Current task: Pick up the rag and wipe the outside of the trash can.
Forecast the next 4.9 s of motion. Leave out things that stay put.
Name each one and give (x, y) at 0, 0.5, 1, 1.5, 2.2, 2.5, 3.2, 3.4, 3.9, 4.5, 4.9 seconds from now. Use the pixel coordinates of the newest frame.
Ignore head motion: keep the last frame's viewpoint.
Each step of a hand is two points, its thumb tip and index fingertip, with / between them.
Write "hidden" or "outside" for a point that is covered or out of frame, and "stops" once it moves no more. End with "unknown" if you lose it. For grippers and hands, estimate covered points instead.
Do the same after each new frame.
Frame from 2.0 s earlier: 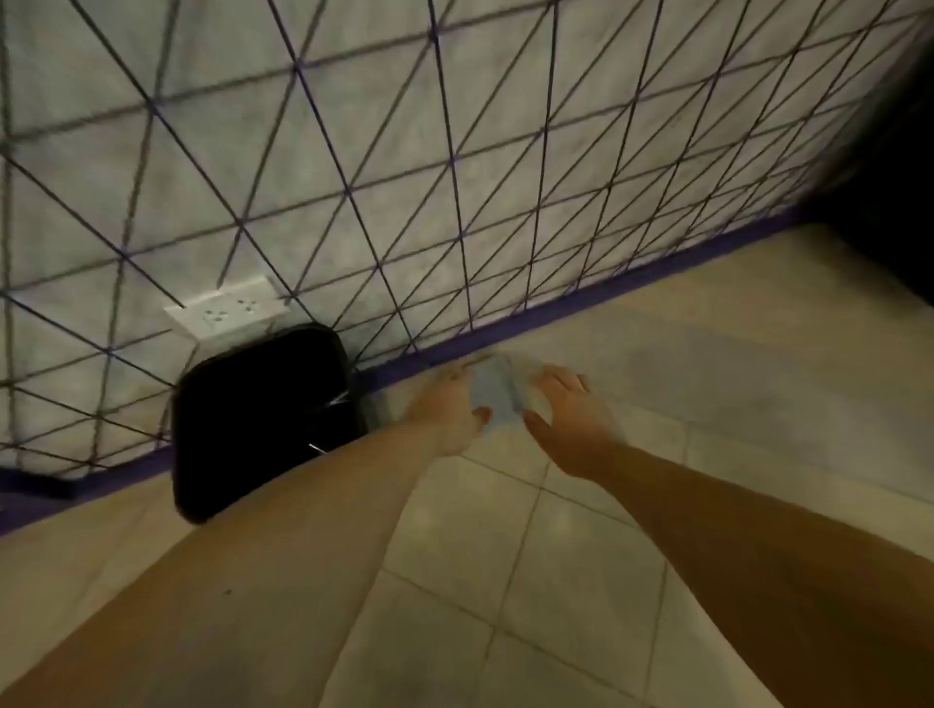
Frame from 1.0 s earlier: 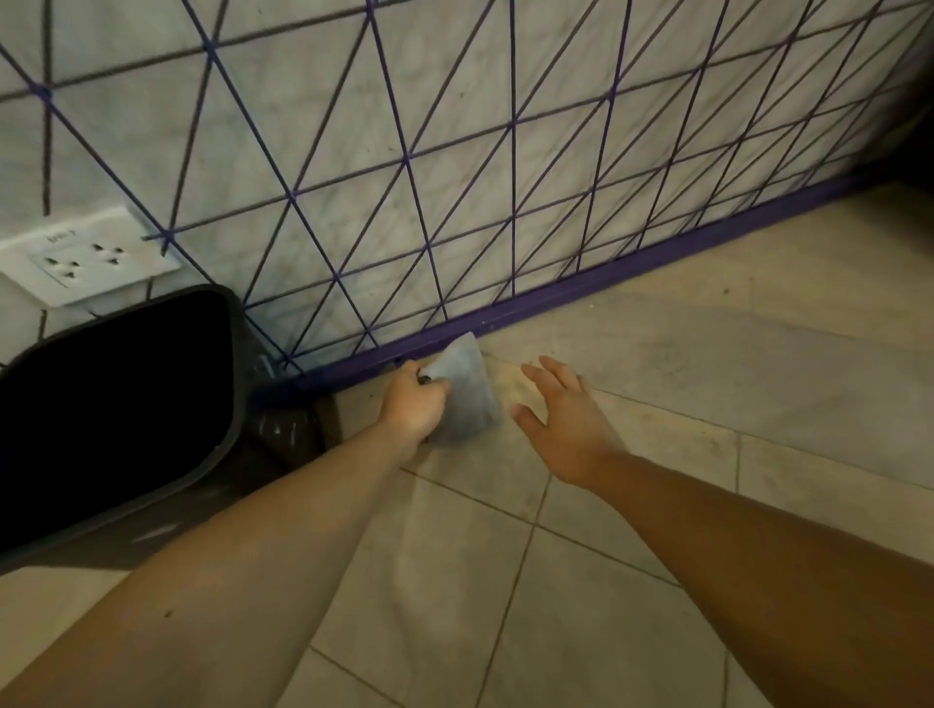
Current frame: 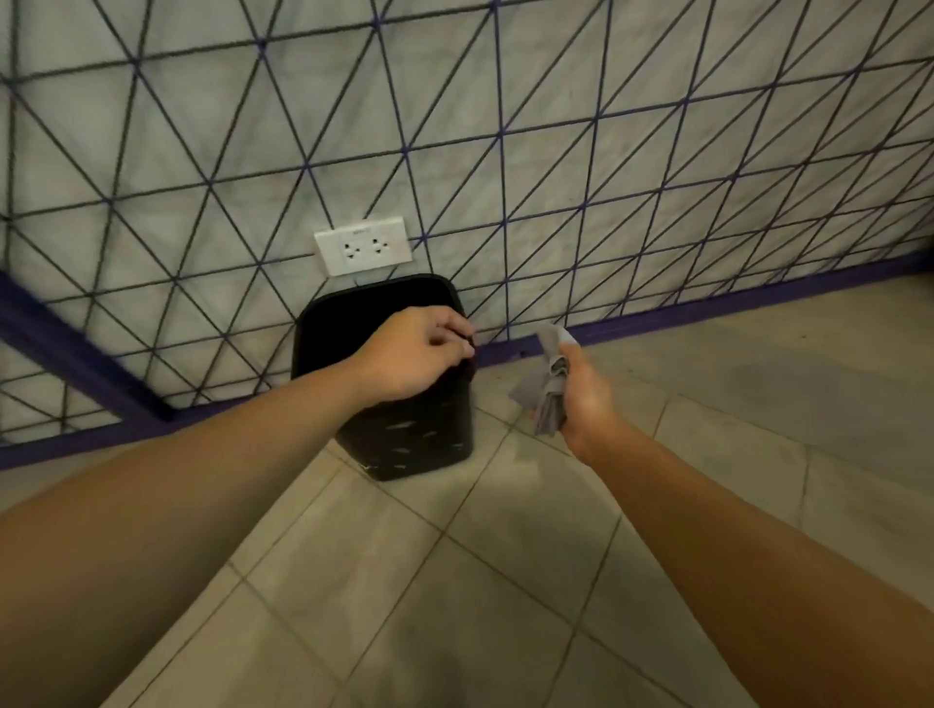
grey-blue rag: (547, 382) (522, 444) (482, 439) (467, 393) (464, 390) (464, 390) (466, 385) (467, 391) (466, 394) (466, 388) (467, 398)
left hand: (468, 348)/(475, 333) (455, 386)/(439, 419) (464, 380)/(446, 414) (458, 372)/(446, 422) stops
right hand: (562, 341)/(543, 361) (530, 406)/(515, 428) (495, 417)/(480, 405) (453, 391)/(440, 390) (452, 393)/(445, 385) (452, 397)/(434, 395) (455, 392)/(444, 385) (452, 393)/(446, 385) (456, 412)/(441, 399) (454, 404)/(435, 396) (457, 385)/(446, 400)

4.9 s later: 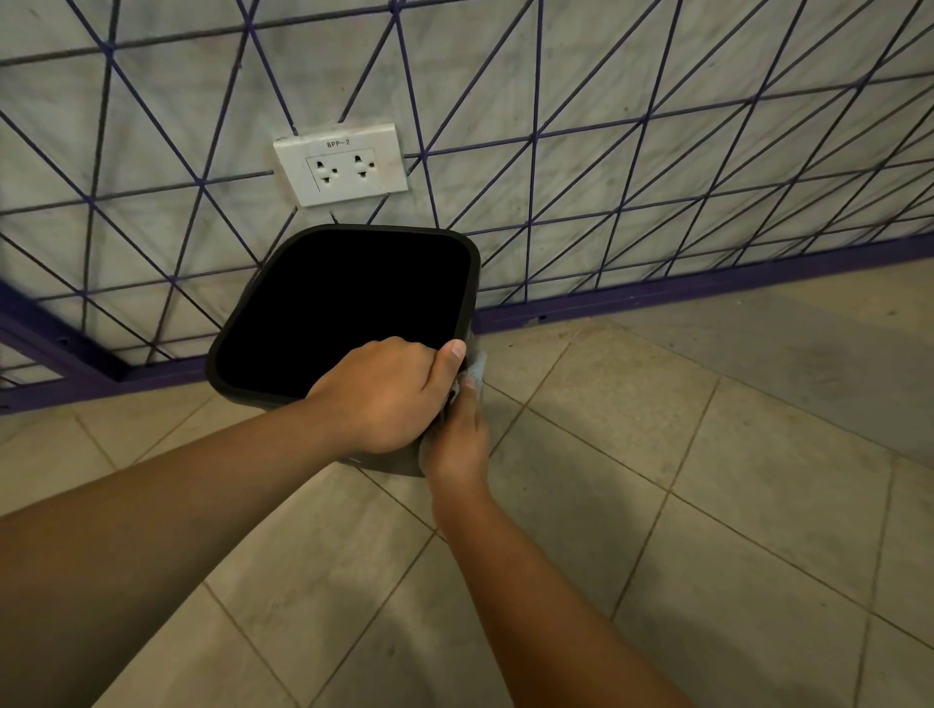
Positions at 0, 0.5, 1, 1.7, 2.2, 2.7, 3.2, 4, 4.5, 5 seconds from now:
grey-blue rag: (473, 374) (469, 379) (473, 364) (473, 367) (473, 365) (473, 360) (470, 371) (466, 382) (465, 393) (461, 393)
right hand: (459, 359)/(447, 373) (463, 378)/(441, 380) (460, 374)/(426, 371) (455, 368)/(439, 375) (450, 362)/(433, 374) (460, 364)/(429, 363) (458, 385)/(440, 375) (446, 390)/(433, 379) (455, 395)/(440, 380) (445, 405)/(435, 385)

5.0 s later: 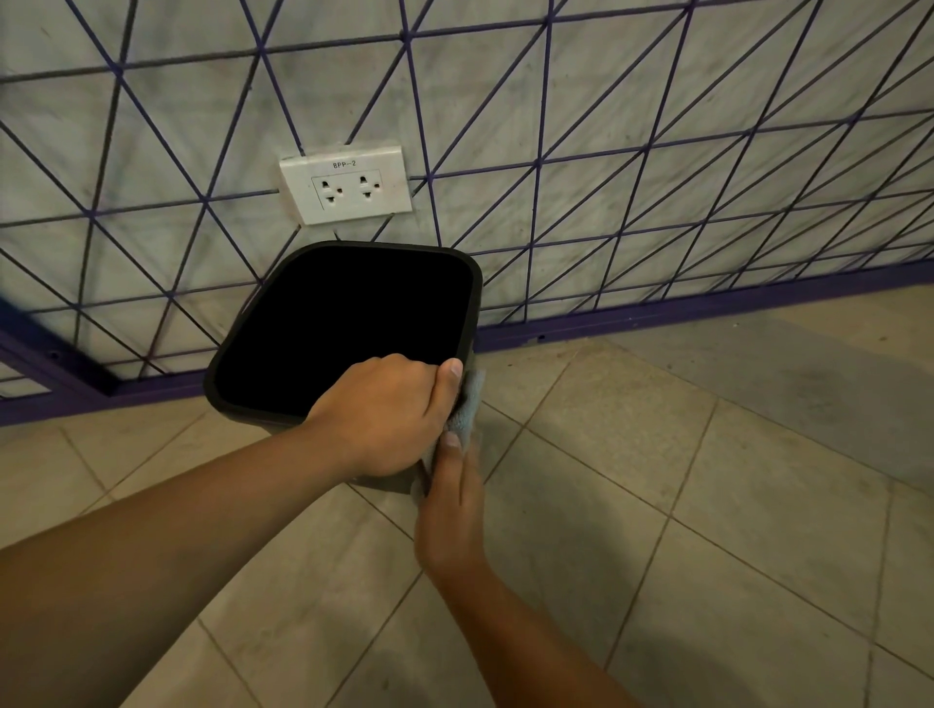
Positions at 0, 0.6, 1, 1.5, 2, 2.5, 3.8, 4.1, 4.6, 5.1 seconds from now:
grey-blue rag: (463, 415) (457, 428) (511, 472) (434, 463) (426, 463) (427, 461) (426, 468) (415, 465) (423, 468) (411, 467)
black trash can: (353, 349) (355, 350) (363, 358) (355, 366) (347, 367) (346, 371) (350, 366) stops
left hand: (459, 348)/(435, 413) (462, 351)/(437, 415) (490, 388)/(428, 427) (449, 402)/(427, 416) (452, 390)/(434, 430) (450, 388)/(413, 445) (456, 394)/(425, 434) stops
right hand: (447, 427)/(436, 406) (448, 433)/(442, 413) (507, 475)/(502, 472) (437, 450)/(439, 443) (441, 436)/(424, 452) (428, 439)/(421, 455) (439, 451)/(409, 465) (439, 444)/(417, 457) (440, 435)/(412, 467) (438, 432)/(421, 455)

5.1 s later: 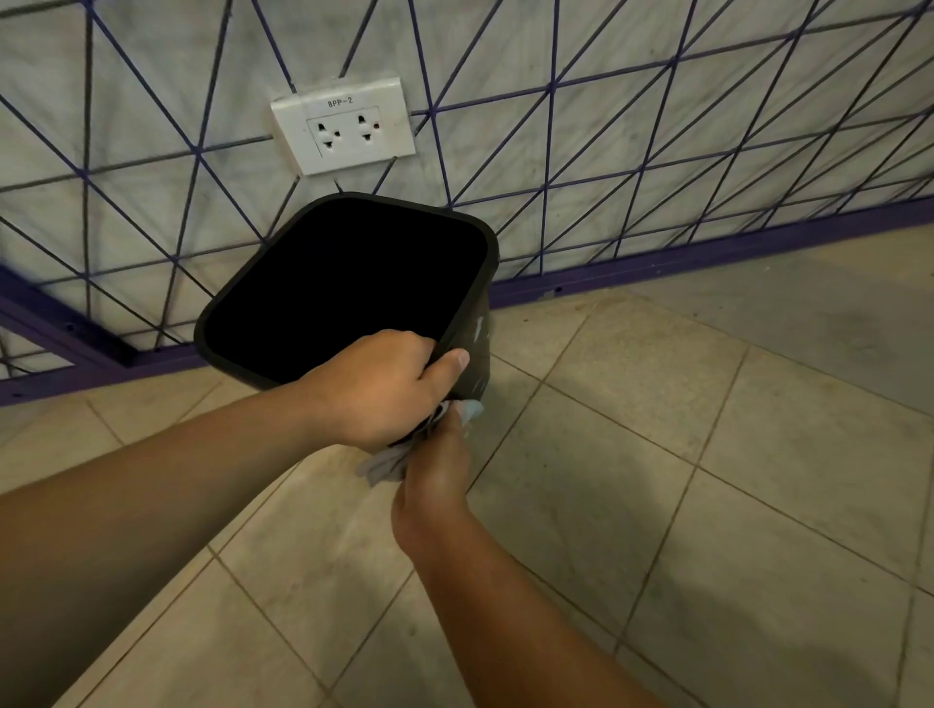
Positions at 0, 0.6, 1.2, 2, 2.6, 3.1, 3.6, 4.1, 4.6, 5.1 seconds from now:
grey-blue rag: (429, 425) (432, 426) (435, 427) (456, 474) (476, 420) (494, 387) (488, 396) (484, 398) (487, 387) (490, 385)
black trash can: (359, 314) (361, 315) (361, 316) (363, 324) (375, 336) (365, 331) stops
left hand: (469, 344)/(436, 388) (463, 346)/(431, 390) (465, 345)/(432, 392) (469, 350)/(450, 379) (508, 336)/(462, 399) (496, 322)/(462, 385) (491, 319)/(461, 385) (492, 325)/(453, 388) (491, 323)/(459, 384) (489, 326)/(454, 389)
right hand: (455, 387)/(439, 414) (455, 400)/(429, 417) (453, 406)/(436, 418) (467, 448)/(449, 454) (489, 388)/(483, 396) (485, 382)/(480, 374) (480, 388)/(478, 382) (469, 393)/(471, 385) (475, 381)/(473, 376) (475, 382)/(474, 375)

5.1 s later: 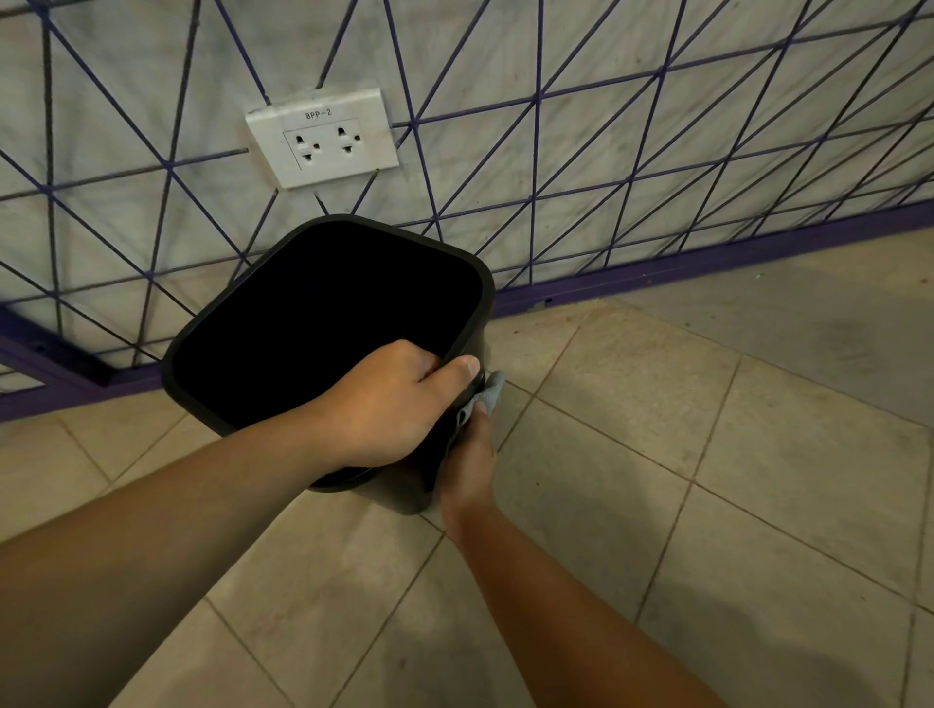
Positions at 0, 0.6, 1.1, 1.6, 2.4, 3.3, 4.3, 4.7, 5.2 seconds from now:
grey-blue rag: (479, 400) (475, 405) (473, 411) (474, 402) (474, 406) (481, 402) (485, 349) (490, 333) (488, 330)
left hand: (474, 347)/(439, 413) (477, 346)/(438, 407) (476, 345)/(437, 408) (477, 344)/(436, 409) (477, 342)/(444, 404) (474, 340)/(437, 407) (464, 331)/(483, 383) (464, 327)/(486, 363) (463, 328)/(484, 358)
right hand: (463, 398)/(463, 389) (459, 406)/(462, 394) (462, 412)/(458, 398) (464, 401)/(467, 391) (463, 401)/(464, 397) (476, 405)/(452, 399) (471, 348)/(471, 335) (478, 330)/(490, 313) (470, 330)/(467, 322)

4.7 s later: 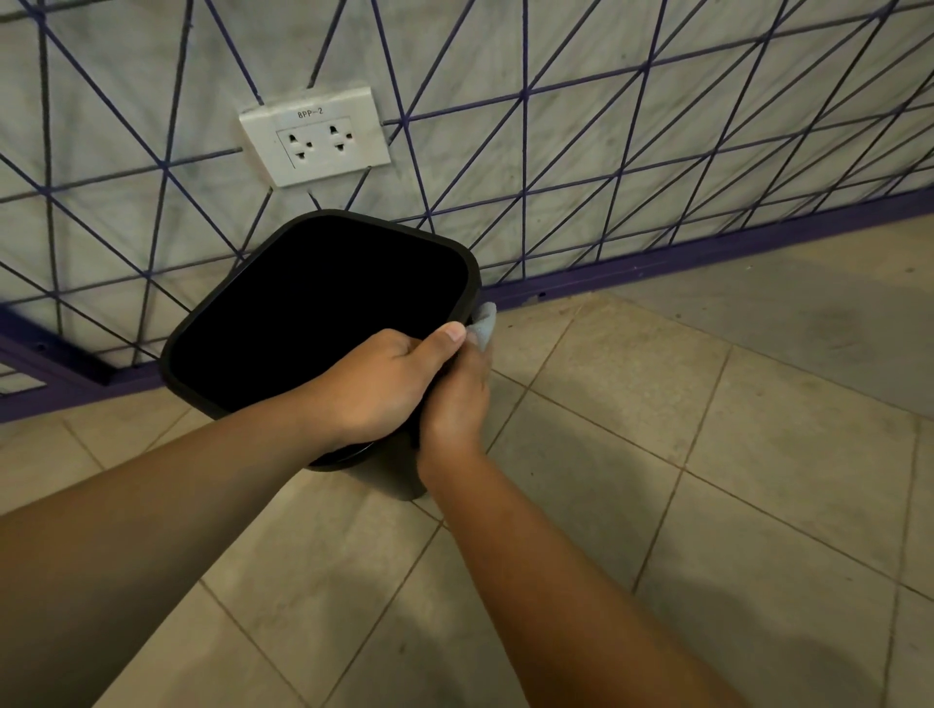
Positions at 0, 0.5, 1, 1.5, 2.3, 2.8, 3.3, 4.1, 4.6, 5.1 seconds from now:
grey-blue rag: (482, 326) (481, 323) (476, 328) (479, 322) (474, 329) (479, 324) (477, 326) (478, 331) (468, 359) (467, 339)
left hand: (455, 318)/(478, 354) (455, 319)/(476, 349) (458, 324)/(488, 351) (460, 320)/(492, 340) (457, 319)/(491, 340) (457, 322)/(485, 351) (455, 319)/(474, 361) (456, 319)/(479, 354) (456, 318)/(475, 355) (456, 318)/(485, 331)
right hand: (469, 322)/(482, 306) (463, 322)/(461, 315) (468, 328)/(487, 287) (477, 315)/(512, 290) (468, 328)/(490, 293) (461, 329)/(484, 292) (455, 328)/(479, 300) (467, 336)/(490, 308) (463, 351)/(488, 322) (462, 337)/(484, 295)

